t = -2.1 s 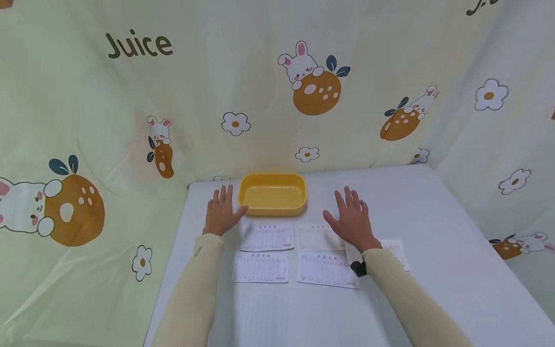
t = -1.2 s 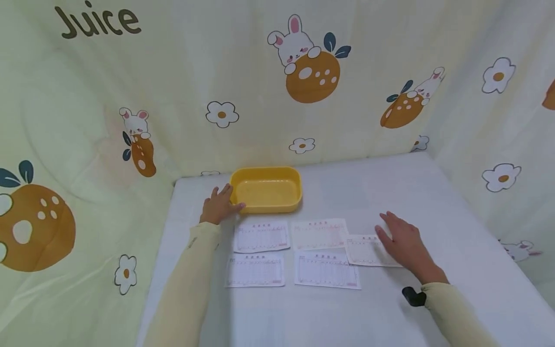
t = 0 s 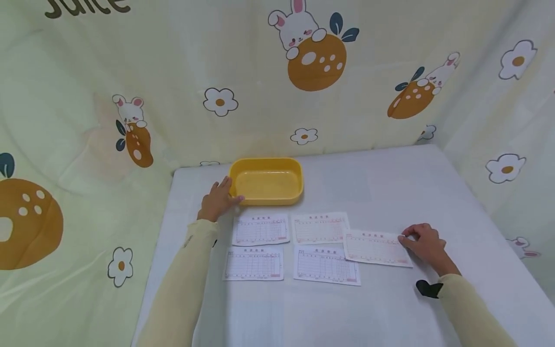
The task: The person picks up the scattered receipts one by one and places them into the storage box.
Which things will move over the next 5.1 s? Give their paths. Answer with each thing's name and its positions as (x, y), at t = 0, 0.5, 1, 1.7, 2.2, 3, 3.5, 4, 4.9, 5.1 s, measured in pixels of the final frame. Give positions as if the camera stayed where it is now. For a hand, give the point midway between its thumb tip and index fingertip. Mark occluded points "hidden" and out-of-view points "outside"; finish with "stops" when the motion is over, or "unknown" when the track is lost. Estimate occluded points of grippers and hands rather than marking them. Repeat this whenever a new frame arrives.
white receipt with red print: (377, 249) (379, 248) (393, 237) (346, 181) (278, 169) (258, 175) (265, 189) stops
right hand: (407, 236) (412, 235) (431, 227) (380, 168) (310, 155) (288, 160) (289, 163) (298, 161) (363, 217) (366, 240)

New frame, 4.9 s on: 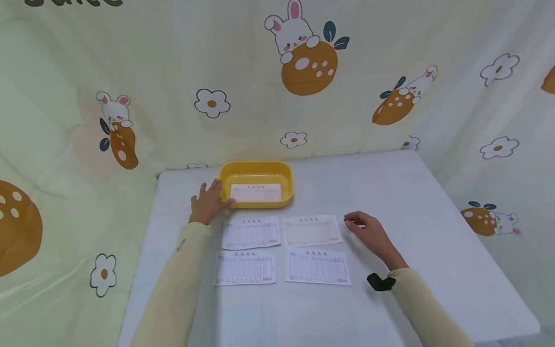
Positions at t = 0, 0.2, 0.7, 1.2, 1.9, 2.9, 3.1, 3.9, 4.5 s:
white receipt with dark grid: (317, 267) (317, 267) (317, 267) (317, 267) (318, 268) (321, 257) (320, 250) (310, 217) (288, 183)
right hand: (352, 218) (355, 240) (353, 249) (350, 252) (352, 252) (355, 241) (355, 235) (344, 204) (321, 171)

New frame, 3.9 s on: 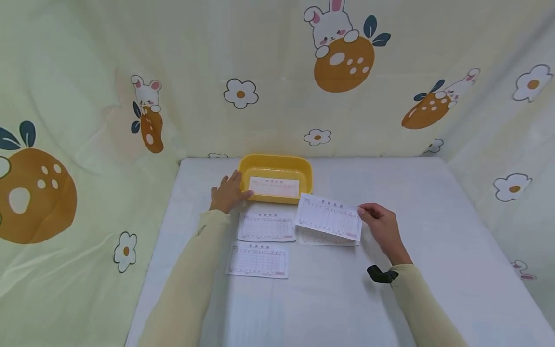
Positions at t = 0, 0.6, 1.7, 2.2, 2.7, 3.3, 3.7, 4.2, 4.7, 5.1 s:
white receipt with dark grid: (329, 217) (309, 181) (276, 161) (274, 168) (272, 187) stops
white receipt with red print: (323, 238) (323, 238) (323, 238) (323, 238) (323, 238) (323, 238) (323, 238) (323, 238) (327, 230) (328, 226)
right hand: (365, 207) (344, 172) (307, 148) (304, 154) (307, 159) (335, 163) (356, 189) (361, 214) (357, 221) (360, 221)

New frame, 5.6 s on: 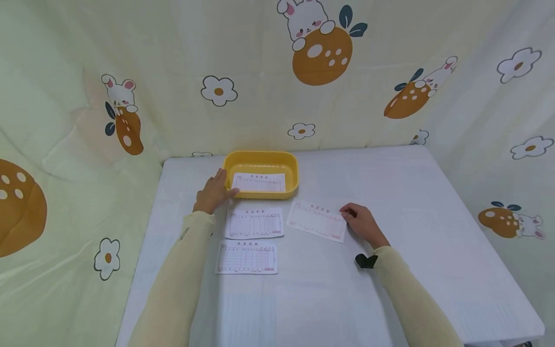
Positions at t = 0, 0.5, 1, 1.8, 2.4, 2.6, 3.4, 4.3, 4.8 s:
white receipt with red print: (317, 221) (317, 223) (311, 199) (265, 155) (235, 160) (235, 162) (229, 180) stops
right hand: (349, 211) (351, 211) (348, 187) (306, 144) (284, 147) (286, 149) (287, 155) (301, 193) (285, 235)

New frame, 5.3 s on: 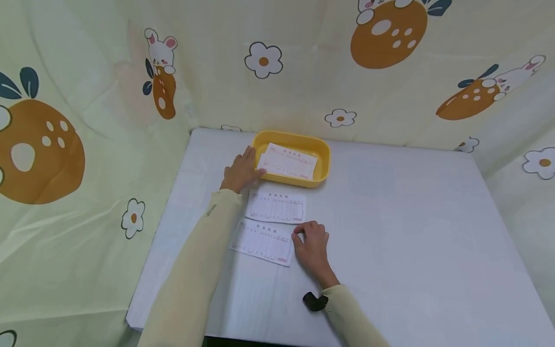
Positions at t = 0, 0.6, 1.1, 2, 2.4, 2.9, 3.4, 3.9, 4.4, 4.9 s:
white receipt with dark grid: (263, 242) (267, 243) (271, 246) (298, 210) (303, 174) (304, 139) (298, 134) (293, 147) (291, 165) (291, 165)
right hand: (302, 231) (304, 234) (310, 233) (337, 203) (344, 170) (342, 134) (334, 127) (326, 135) (322, 140) (326, 146)

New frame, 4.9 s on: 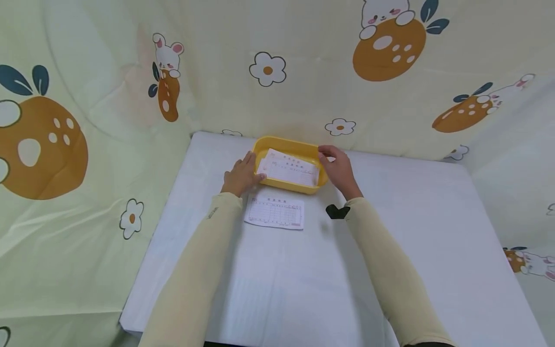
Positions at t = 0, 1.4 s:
right hand: (326, 153) (313, 202)

